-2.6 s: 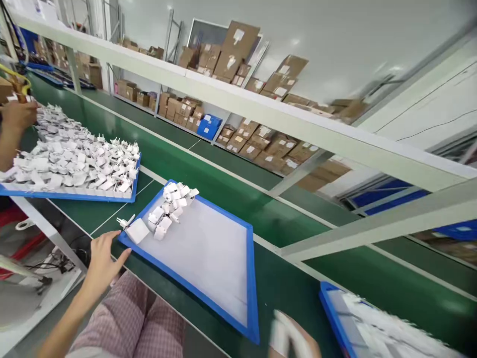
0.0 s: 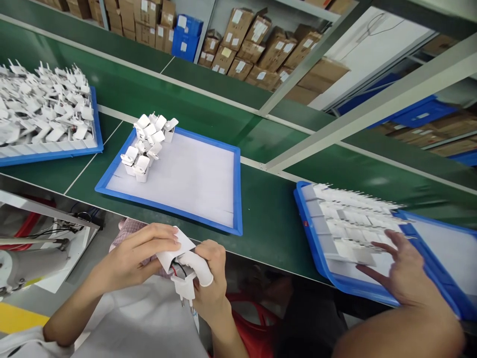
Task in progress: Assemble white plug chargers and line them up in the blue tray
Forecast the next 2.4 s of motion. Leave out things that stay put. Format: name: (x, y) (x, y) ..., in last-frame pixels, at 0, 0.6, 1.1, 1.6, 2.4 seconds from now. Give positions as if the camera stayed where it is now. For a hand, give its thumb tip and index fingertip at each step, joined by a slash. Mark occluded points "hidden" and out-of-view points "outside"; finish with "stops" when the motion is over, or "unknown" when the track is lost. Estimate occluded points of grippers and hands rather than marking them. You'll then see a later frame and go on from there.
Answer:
white plug charger: (180, 264) (175, 266) (172, 258) (169, 254) (162, 245)
left hand: (165, 254)/(181, 250) (163, 256)/(175, 248) (159, 249)/(172, 242) (159, 249)/(170, 233) (149, 252)/(159, 249)
right hand: (186, 260)/(182, 256) (187, 259)/(189, 249) (182, 254)/(179, 242) (175, 253)/(180, 238) (170, 252)/(171, 235)

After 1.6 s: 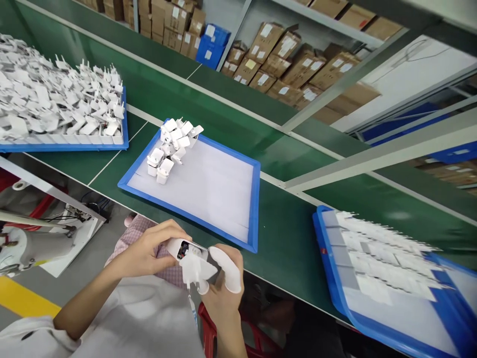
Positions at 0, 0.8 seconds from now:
white plug charger: (191, 262) (188, 252)
left hand: (179, 255)/(194, 240) (175, 257)/(185, 256)

